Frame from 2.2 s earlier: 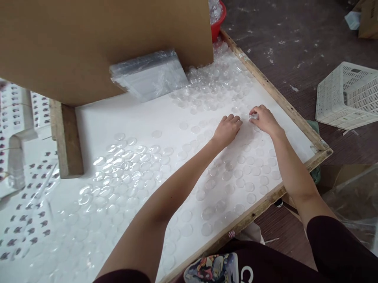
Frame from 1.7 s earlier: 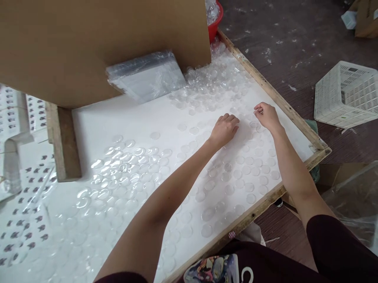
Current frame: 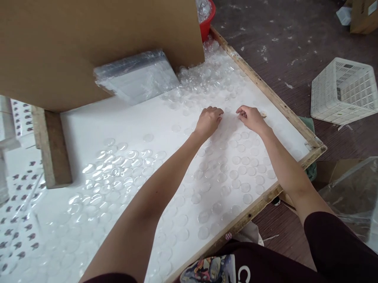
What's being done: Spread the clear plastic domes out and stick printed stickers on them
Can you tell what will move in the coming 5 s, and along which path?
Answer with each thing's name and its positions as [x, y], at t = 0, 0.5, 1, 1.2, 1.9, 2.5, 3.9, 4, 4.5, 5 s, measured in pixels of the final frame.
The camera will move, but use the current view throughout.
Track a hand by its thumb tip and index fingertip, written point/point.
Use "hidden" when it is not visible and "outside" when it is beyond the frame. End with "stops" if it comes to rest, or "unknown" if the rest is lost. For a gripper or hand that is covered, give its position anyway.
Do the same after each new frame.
left hand: [219, 118]/[223, 115] [225, 112]/[231, 110] [224, 110]/[227, 107] [228, 115]/[231, 111] [226, 112]/[231, 104] [185, 126]/[185, 120] [180, 146]/[181, 137] [179, 147]/[180, 138] [175, 153]/[174, 144] [173, 158]/[173, 148]
right hand: [238, 117]/[235, 115] [244, 111]/[241, 108] [241, 111]/[237, 110] [240, 113]/[232, 112] [249, 120]/[252, 118] [247, 123]/[245, 124] [244, 132]/[244, 129] [242, 133]/[242, 128] [246, 130]/[243, 126] [245, 122]/[245, 120]

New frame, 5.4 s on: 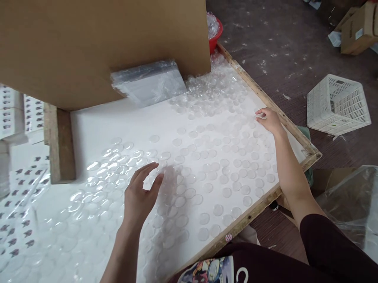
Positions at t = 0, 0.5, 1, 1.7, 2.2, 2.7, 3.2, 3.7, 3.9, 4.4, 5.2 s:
left hand: [163, 174]/[159, 164] [155, 183]/[151, 173] [139, 197]/[134, 188] [137, 207]/[134, 197] [141, 209]/[137, 198] [140, 210]/[137, 199] [142, 208]/[139, 199] [143, 211]/[139, 200] [143, 212]/[140, 202] [159, 214]/[152, 195] [180, 214]/[170, 192]
right hand: [257, 118]/[256, 115] [255, 120]/[256, 116] [263, 123]/[264, 120] [267, 123]/[262, 122] [259, 136]/[254, 134] [256, 132]/[259, 133] [265, 111]/[264, 111] [270, 119]/[274, 121] [276, 118]/[278, 119] [268, 127]/[266, 120] [249, 122]/[246, 112]

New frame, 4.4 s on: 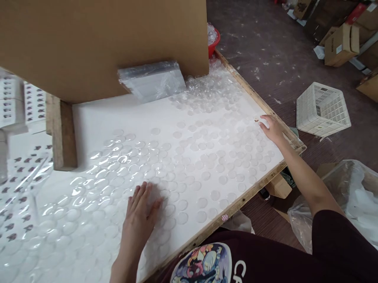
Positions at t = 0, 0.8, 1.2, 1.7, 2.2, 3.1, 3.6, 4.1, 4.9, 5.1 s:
left hand: [159, 199]/[153, 183] [179, 199]/[170, 179] unknown
right hand: [260, 123]/[258, 117] [243, 119]/[240, 111] [241, 110]/[239, 113] [240, 112]/[237, 111] [239, 114]/[237, 115] [239, 105]/[238, 107] [232, 108]/[231, 106] [227, 108]/[227, 104] [230, 110]/[228, 109] [235, 111]/[234, 111]

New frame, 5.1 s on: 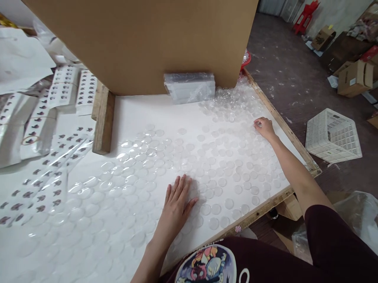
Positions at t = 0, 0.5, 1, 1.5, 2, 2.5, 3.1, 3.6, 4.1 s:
left hand: [195, 198]/[191, 179] [194, 197]/[188, 178] [193, 196]/[187, 178] [196, 198]/[190, 180] [161, 189]/[157, 168] [152, 158]/[150, 152] [152, 157]/[148, 153] [155, 185]/[154, 177] [134, 185]/[131, 172]
right hand: [255, 124]/[254, 124] [259, 126]/[255, 125] [254, 123]/[253, 121] [247, 132]/[245, 124] [247, 129]/[244, 125] [216, 131]/[214, 129] [187, 139]/[186, 139] [188, 138]/[186, 138] [175, 155]/[167, 144]

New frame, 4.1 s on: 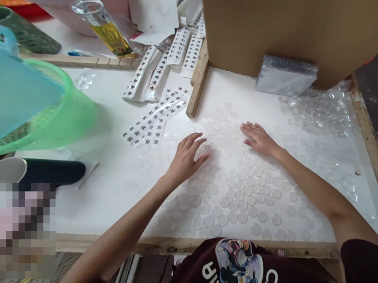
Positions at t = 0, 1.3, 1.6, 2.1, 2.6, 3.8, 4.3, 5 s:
printed sticker sheet: [158, 116] [158, 116] [155, 119] [145, 119] outside outside outside [157, 272]
left hand: [208, 154]/[209, 140] [154, 171]/[138, 149] [138, 139]/[123, 124] [118, 127]/[118, 128] unknown
right hand: [243, 140]/[237, 126] [198, 156]/[192, 133] [198, 155]/[192, 134] [198, 160]/[195, 144] outside/[112, 256] outside [147, 275]/[146, 261] [154, 249]/[157, 247]

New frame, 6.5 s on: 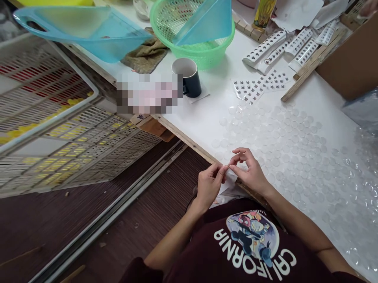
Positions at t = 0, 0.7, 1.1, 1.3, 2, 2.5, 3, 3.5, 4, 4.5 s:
printed sticker sheet: [228, 179] [222, 176] [220, 178] [219, 179] [211, 184] [223, 169] [230, 173] [233, 176] [229, 179] [225, 179]
small printed sticker: [228, 167] [227, 154] [225, 153] hidden hidden hidden hidden hidden hidden hidden
left hand: [227, 167]/[226, 177] [214, 166]/[219, 178] [211, 168]/[219, 176] [209, 168]/[217, 175] [196, 164]/[210, 177] [215, 166]/[206, 144] [229, 164]/[227, 170] [235, 165]/[224, 177] [231, 172]/[225, 183] [226, 172]/[223, 181]
right hand: [230, 167]/[232, 154] [229, 154]/[226, 146] [227, 150]/[225, 148] [220, 153]/[221, 155] [211, 168]/[207, 164] [224, 163]/[229, 165] [234, 161]/[235, 162] [244, 157]/[242, 155] [237, 145]/[239, 135] [235, 151]/[226, 136]

